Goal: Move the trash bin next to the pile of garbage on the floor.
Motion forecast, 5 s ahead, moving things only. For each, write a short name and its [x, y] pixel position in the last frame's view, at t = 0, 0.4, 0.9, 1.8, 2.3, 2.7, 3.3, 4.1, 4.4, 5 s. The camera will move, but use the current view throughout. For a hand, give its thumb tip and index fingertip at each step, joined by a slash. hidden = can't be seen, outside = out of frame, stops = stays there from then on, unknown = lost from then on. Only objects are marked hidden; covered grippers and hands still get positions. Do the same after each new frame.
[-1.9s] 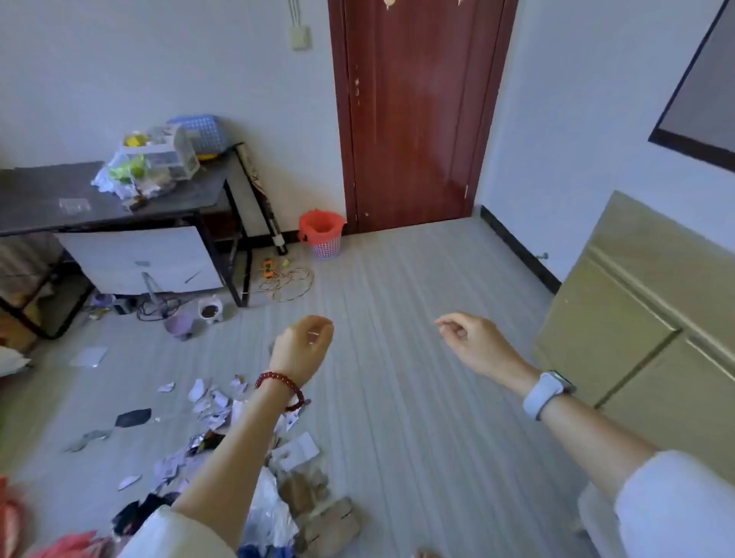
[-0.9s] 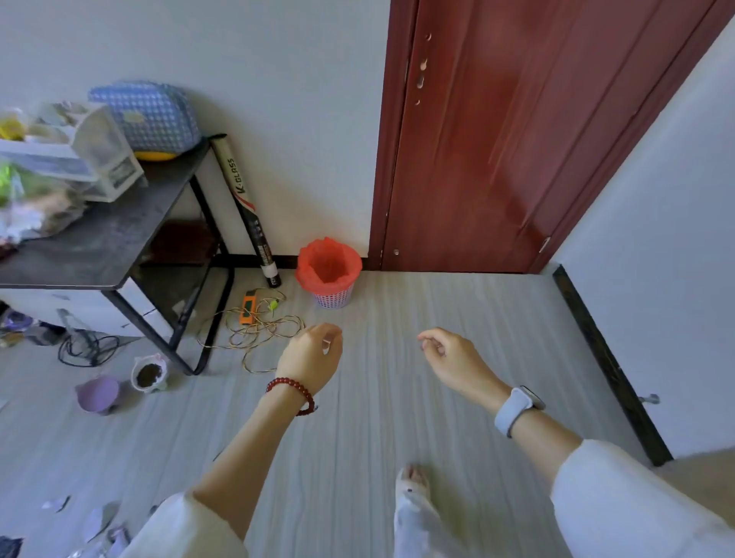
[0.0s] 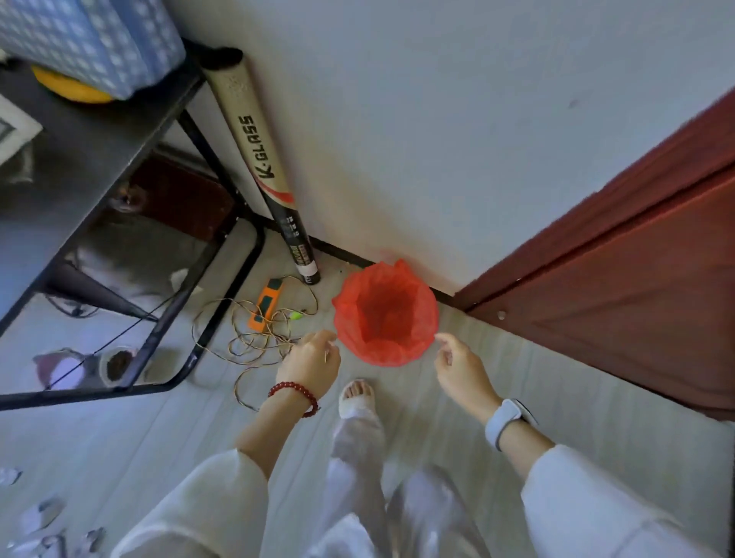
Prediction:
trash bin with red liner: [386, 313] [388, 317] [393, 326] outside outside hidden hidden outside outside outside
left hand: [330, 347]/[335, 338] [359, 313]/[344, 302] [341, 322]/[327, 308] outside unknown
right hand: [440, 357]/[433, 338] [425, 310]/[424, 289] [426, 295]/[419, 282] outside outside unknown

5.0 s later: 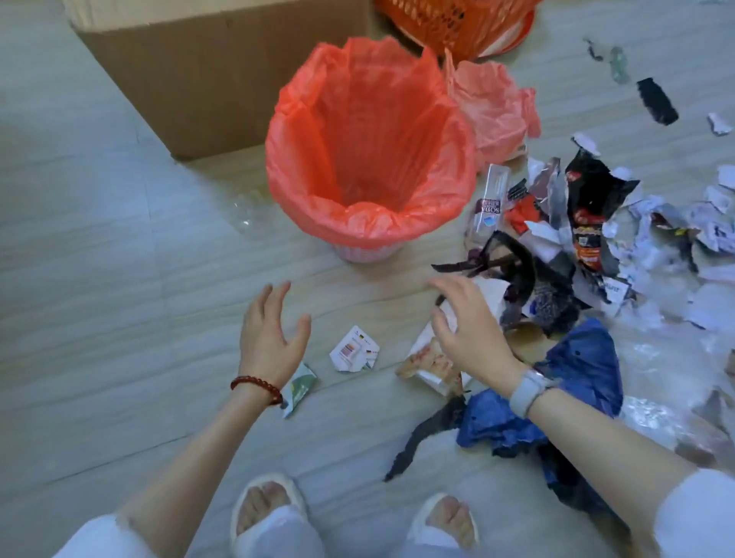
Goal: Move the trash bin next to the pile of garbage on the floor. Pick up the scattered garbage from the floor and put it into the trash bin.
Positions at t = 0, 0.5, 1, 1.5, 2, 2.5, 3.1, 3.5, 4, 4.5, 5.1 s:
green and white paper scrap: [299, 389] [322, 374] hidden hidden hidden hidden hidden hidden hidden hidden hidden
white barcode label scrap: [355, 350] [355, 350] [373, 372] [360, 367] [367, 362] [387, 170] hidden hidden hidden hidden hidden
brown stained wrapper scrap: [430, 366] [410, 378] [402, 439] [411, 440] [415, 444] [486, 199] [363, 198] stops
folded white paper towel: [459, 322] [459, 322] [459, 322] [459, 322] [459, 322] [459, 322] [459, 322] [440, 331] [384, 346] [412, 294] [426, 317]
narrow black plastic strip: [423, 437] [423, 437] [423, 437] [423, 437] [423, 437] [423, 437] [423, 437] [428, 437] [438, 388] [449, 128] [406, 212]
left hand: [305, 307]/[284, 274] [312, 385]/[317, 379] [363, 389]/[367, 349] [344, 371]/[356, 359] [357, 361]/[370, 350] [374, 179]/[385, 144] [427, 332]/[437, 315] [423, 376]/[419, 364] [369, 355]/[367, 305] [373, 295]/[392, 267] [437, 301]/[429, 285]
right hand: [436, 300]/[427, 272] [437, 388]/[419, 376] [416, 450]/[402, 408] [429, 421]/[424, 425] [429, 439]/[431, 438] [449, 212]/[471, 196] [491, 300]/[481, 292] [448, 442]/[437, 426] [439, 378]/[441, 377] [468, 114]/[477, 112] [409, 341]/[411, 273]

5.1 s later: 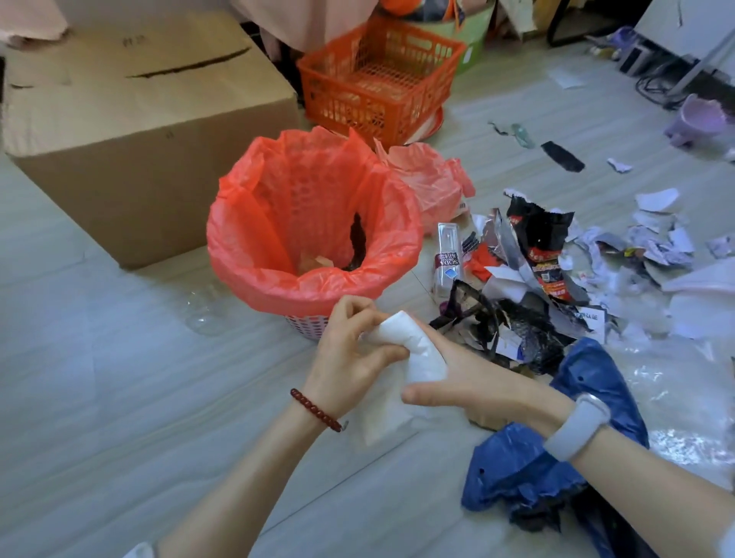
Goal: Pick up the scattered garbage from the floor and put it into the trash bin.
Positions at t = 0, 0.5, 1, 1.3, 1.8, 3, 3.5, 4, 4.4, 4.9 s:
trash bin with red liner: [315, 228] [315, 239] [365, 323] [372, 347] [357, 334] [357, 334] [357, 334] [357, 334] [374, 343] [342, 290]
folded white paper towel: [402, 368] [387, 191] [337, 357] [345, 377] [352, 352] [352, 352] [352, 352] [352, 352] [352, 352] hidden
blue plastic mailer bag: [557, 443] [557, 443] [557, 443] [557, 443] [557, 443] [662, 292] [565, 260] [450, 239] [344, 357] [352, 298]
left hand: [408, 344]/[397, 331] [254, 247]/[211, 198] [244, 328]/[247, 261] [252, 324]/[257, 267] [498, 256]/[500, 241] [625, 344]/[643, 224] [529, 226]/[521, 212] [307, 204]/[304, 190] [262, 284]/[271, 252] [296, 230]/[277, 200]
right hand: [385, 398]/[374, 322] [412, 195]/[419, 151] [357, 355]/[320, 321] [338, 362]/[335, 318] [541, 232]/[522, 226] [601, 268]/[574, 265] [530, 303]/[585, 183] [444, 254]/[444, 178] [359, 374]/[339, 358] [408, 231]/[389, 239]

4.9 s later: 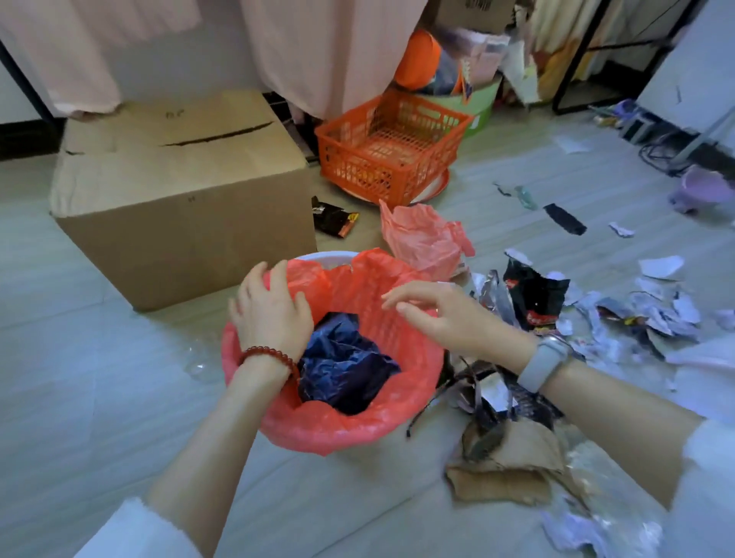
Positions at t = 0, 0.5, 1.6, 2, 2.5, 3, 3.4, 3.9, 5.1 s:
trash bin with red liner: [333, 351] [335, 349] [335, 349] [335, 349] [335, 349] [335, 349] [335, 349] [335, 349] [324, 386]
clear plastic bag: [614, 489] [614, 489] [632, 458] [625, 454] [606, 465] [658, 380] [443, 252] [349, 355] [266, 407]
whitish plastic wrap with tissue: outside outside [717, 486] [681, 474] [675, 481] [724, 387] [541, 249] [412, 259] [326, 349]
left hand: [292, 296]/[278, 267] [579, 438]/[571, 404] [569, 421]/[591, 426] [623, 450]/[568, 438] [577, 439]/[574, 437] [614, 352]/[627, 340] [411, 242]/[403, 240] [325, 370]/[324, 291] [215, 334]/[224, 291]
right hand: [391, 308]/[374, 314] [642, 519]/[635, 434] [660, 533]/[670, 463] [693, 534]/[670, 477] [624, 493]/[653, 448] [697, 452]/[712, 408] [535, 318]/[543, 266] [451, 328]/[428, 284] [288, 428]/[260, 384]

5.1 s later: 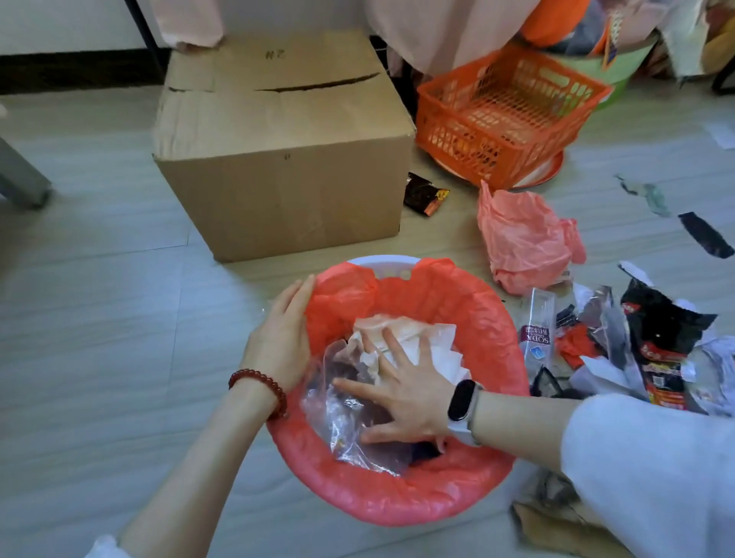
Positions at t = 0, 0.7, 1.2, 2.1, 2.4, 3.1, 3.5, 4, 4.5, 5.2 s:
trash bin with red liner: [399, 389] [417, 387] [426, 389] [347, 351] stops
whitish plastic wrap with tissue: [408, 351] [399, 351] [401, 354] [445, 352] stops
long black bubble wrap strip: [559, 423] [559, 423] [559, 423] [559, 423] [560, 423] [542, 414] outside [564, 482] [580, 323] [387, 395]
crumpled white paper scrap: hidden hidden hidden outside outside outside outside outside [727, 305] [460, 364]
small black bubble wrap piece: outside outside outside outside outside outside outside outside [659, 305] [448, 391]
left hand: [298, 316]/[312, 270] [293, 326]/[315, 272] [298, 332]/[317, 277] [654, 540]/[635, 509] [643, 541]/[611, 507] [574, 473]/[574, 448] [653, 535]/[609, 527] [597, 476]/[618, 482] [636, 195]/[642, 218] [468, 297]/[472, 282]
right hand: [360, 432]/[334, 375] [356, 418]/[339, 392] [385, 421]/[365, 393] outside outside outside outside outside [681, 311]/[696, 302] [555, 310]/[537, 294]

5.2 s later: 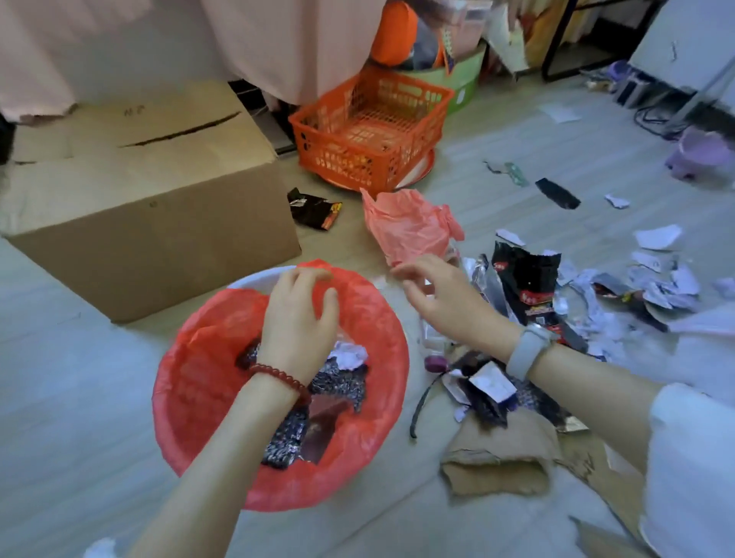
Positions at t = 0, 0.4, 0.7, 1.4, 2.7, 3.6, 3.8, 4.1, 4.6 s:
torn black bubble wrap sheet: [500, 394] [500, 394] [502, 396] [493, 379] [441, 358] [477, 360] [499, 385] [496, 421] [421, 415]
black and orange foil snack bag: [528, 285] [528, 285] [528, 285] [528, 285] [508, 294] [542, 384] [554, 376] [550, 384] [579, 407]
left hand: [323, 290]/[327, 276] [489, 384]/[486, 361] [502, 419]/[499, 373] [464, 361]/[476, 334] [484, 348]/[472, 347] [526, 344]/[527, 333] [533, 377]/[557, 362] [536, 403]/[569, 384] [465, 413]/[449, 368]
right hand: [401, 282]/[387, 273] [546, 377]/[551, 344] [542, 408]/[532, 370] [603, 393]/[587, 379] [572, 348]/[567, 341] [541, 362]/[526, 379] [564, 357]/[542, 351] [554, 365]/[538, 361] [574, 393]/[576, 377]

